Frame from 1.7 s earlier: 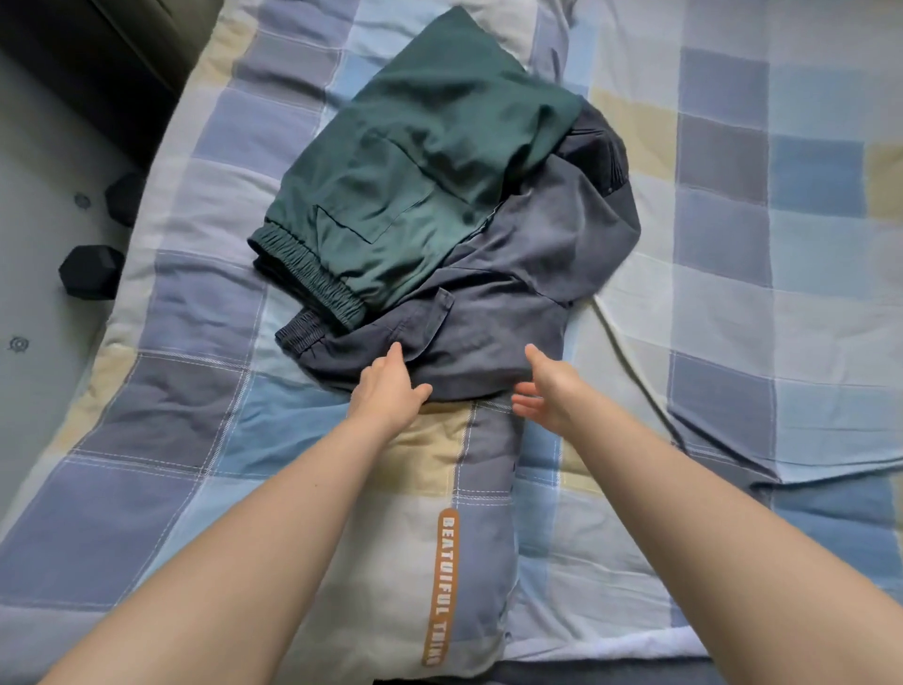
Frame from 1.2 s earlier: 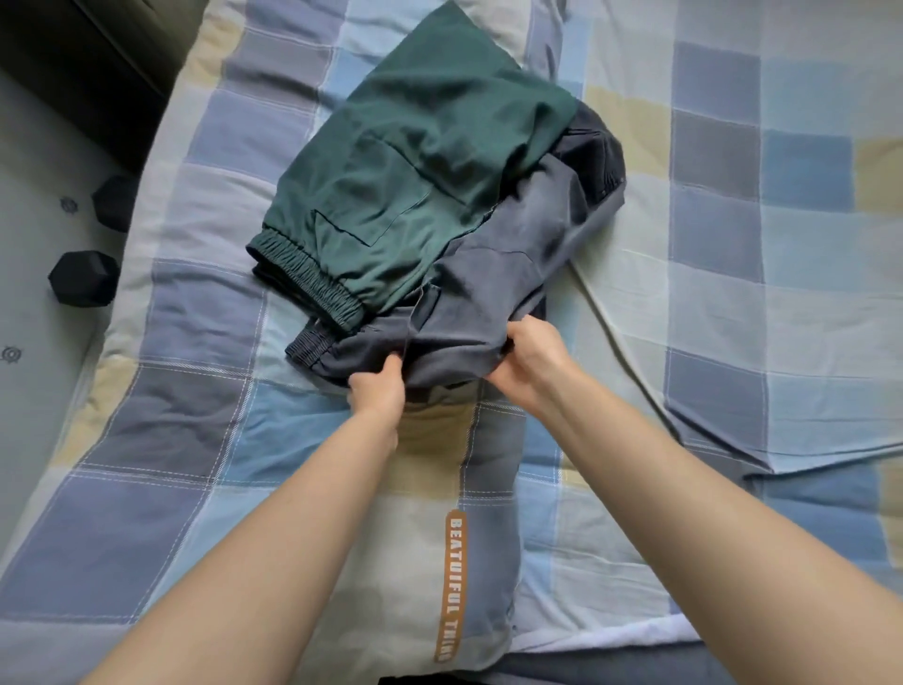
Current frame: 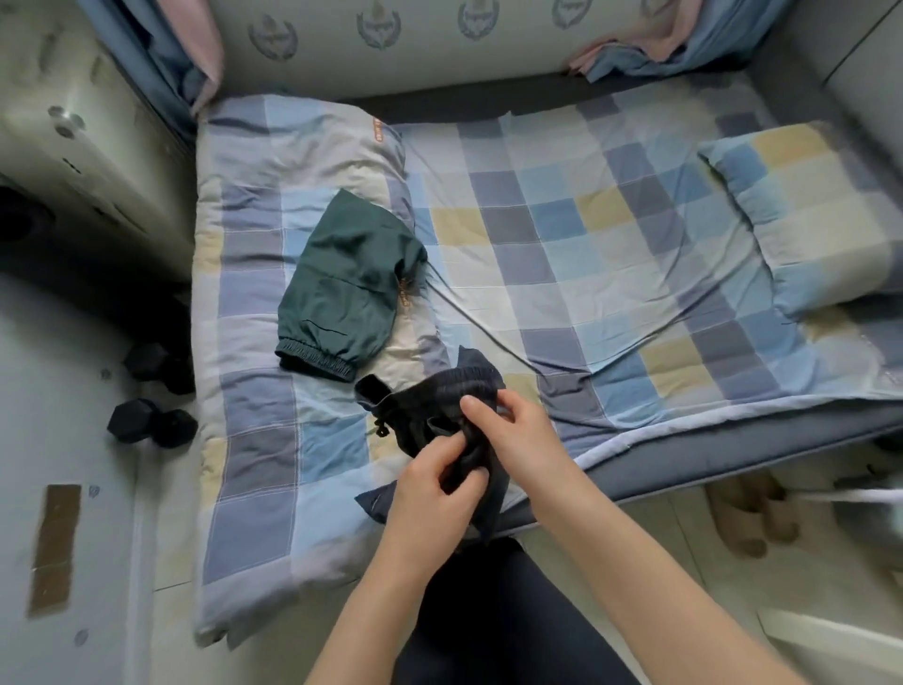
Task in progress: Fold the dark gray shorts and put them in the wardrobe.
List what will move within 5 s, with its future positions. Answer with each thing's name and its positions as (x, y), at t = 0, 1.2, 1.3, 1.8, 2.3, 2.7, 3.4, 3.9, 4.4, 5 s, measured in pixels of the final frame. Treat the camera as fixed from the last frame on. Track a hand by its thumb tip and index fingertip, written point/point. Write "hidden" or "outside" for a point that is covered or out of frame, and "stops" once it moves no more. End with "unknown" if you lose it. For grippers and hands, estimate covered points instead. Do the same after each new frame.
dark gray cargo shorts: (437, 410) (865, 426) (902, 416) (857, 384) (883, 356) outside (820, 383) (836, 370) (790, 348) (782, 373)
left hand: (476, 468)/(494, 451) outside outside (835, 308)/(827, 291) (767, 340)/(795, 332) (659, 462)/(625, 421) (627, 282)/(617, 307) (668, 327)/(626, 314) (643, 310)/(628, 291) (652, 358)/(638, 344)
right hand: (464, 399)/(462, 400) outside outside outside outside outside outside outside outside outside

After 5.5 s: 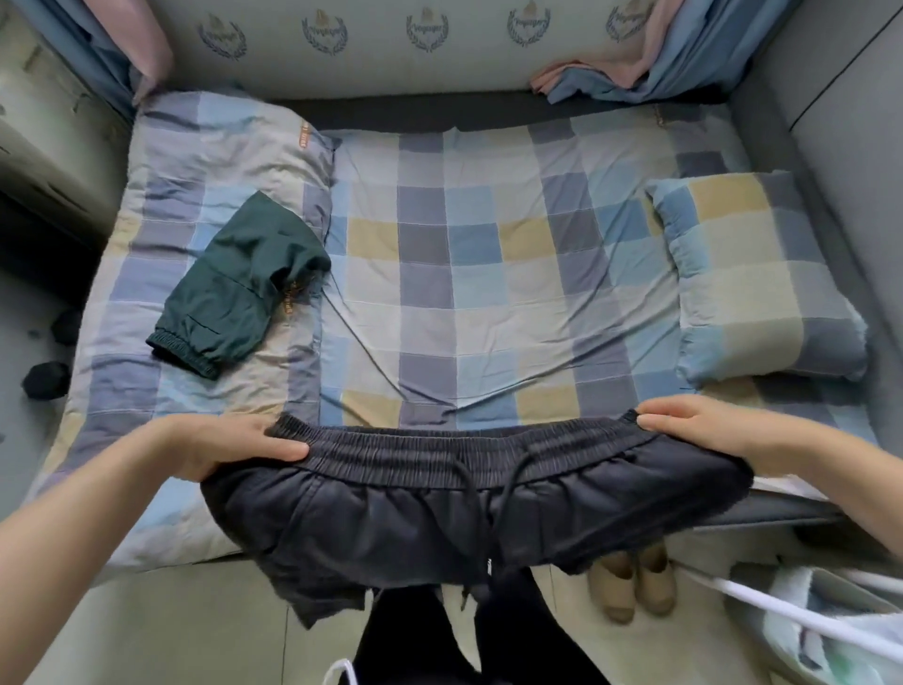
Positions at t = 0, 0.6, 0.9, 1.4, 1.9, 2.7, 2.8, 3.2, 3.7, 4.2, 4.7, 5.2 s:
dark gray cargo shorts: (473, 516) (486, 425) (481, 403) (483, 375) (482, 376) (476, 377) (469, 380) (461, 380) (432, 383) (420, 381) stops
left hand: (307, 460)/(314, 452) (401, 368)/(396, 364) (390, 329)/(386, 325) (446, 359)/(440, 335) (484, 431)/(480, 414) (531, 413)/(536, 407) (527, 414)/(534, 407) (524, 419)/(530, 401) (387, 442)/(388, 446) (367, 445)/(359, 456) (371, 437)/(360, 434) (366, 442)/(362, 438)
right hand: (634, 423)/(626, 438) (550, 340)/(551, 343) (543, 311)/(546, 312) (545, 329)/(560, 328) (589, 391)/(593, 398) (548, 418)/(543, 426) (557, 376)/(551, 384) (522, 325)/(522, 322) (424, 290)/(428, 295) (385, 312)/(382, 312) (424, 290)/(431, 268) (415, 289)/(413, 270)

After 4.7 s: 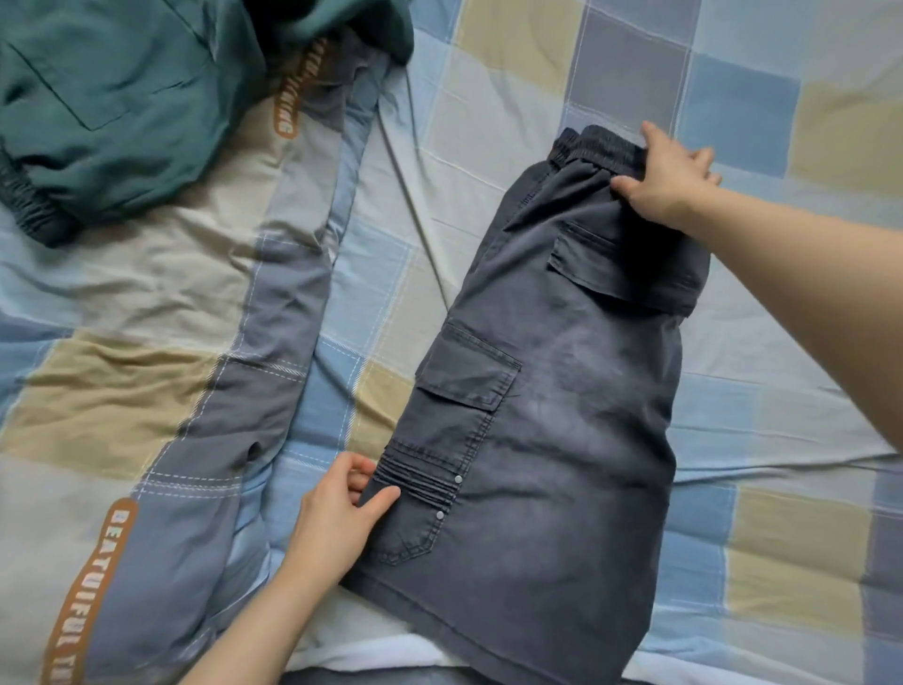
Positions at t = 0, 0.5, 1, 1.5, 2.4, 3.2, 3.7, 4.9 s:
dark gray cargo shorts: (550, 403) (542, 400) (539, 392) (543, 398) (552, 398) (536, 386) (553, 405) (530, 413)
left hand: (398, 491)/(376, 479) (384, 490)/(377, 480) (370, 488)/(371, 496) (367, 486)/(361, 499) (377, 528)/(365, 526) (641, 461)/(654, 405) (655, 535)/(666, 467) (557, 601)/(542, 624)
right hand: (611, 182)/(645, 133) (609, 171)/(628, 115) (646, 544)/(646, 580) (651, 550)/(625, 562) (618, 591)/(620, 573) (656, 469)/(664, 478) (678, 525)/(680, 531) (599, 468)/(625, 509)

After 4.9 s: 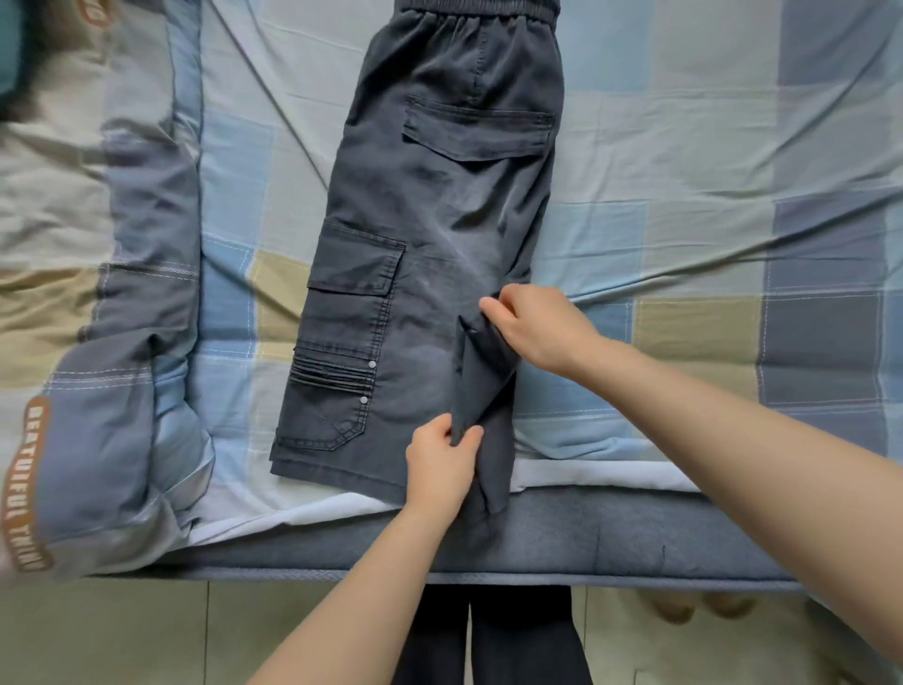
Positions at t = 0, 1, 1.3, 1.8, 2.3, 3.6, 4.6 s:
dark gray cargo shorts: (423, 268) (427, 254) (434, 267) (446, 312) (451, 309) (469, 405) (467, 314)
left hand: (475, 428)/(465, 449) (316, 339)/(374, 349) (319, 386)/(370, 390) (348, 403)/(352, 407) (289, 394)/(288, 368) (346, 438)/(379, 432) (366, 272)/(348, 280)
right hand: (483, 298)/(512, 329) (491, 379)/(443, 360) (502, 418)/(445, 397) (524, 393)/(510, 399) (618, 369)/(592, 340) (564, 441)/(541, 428) (565, 272)/(600, 249)

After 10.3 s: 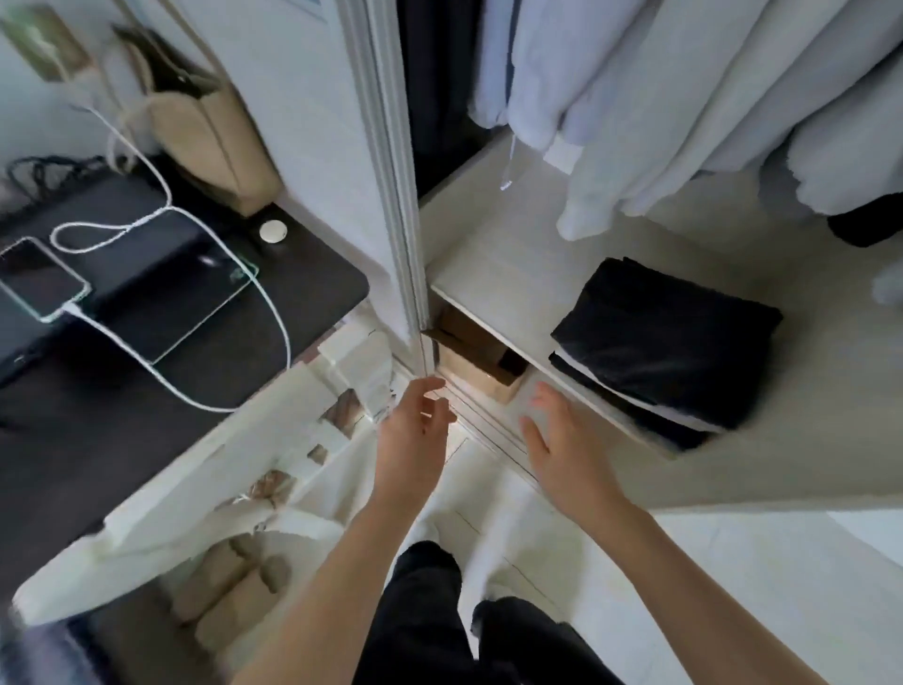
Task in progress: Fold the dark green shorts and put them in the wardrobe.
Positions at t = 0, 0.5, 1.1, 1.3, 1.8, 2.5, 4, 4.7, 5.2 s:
left hand: (435, 398)/(446, 382) outside outside unknown
right hand: (519, 415)/(528, 381) outside/(385, 670) outside outside unknown

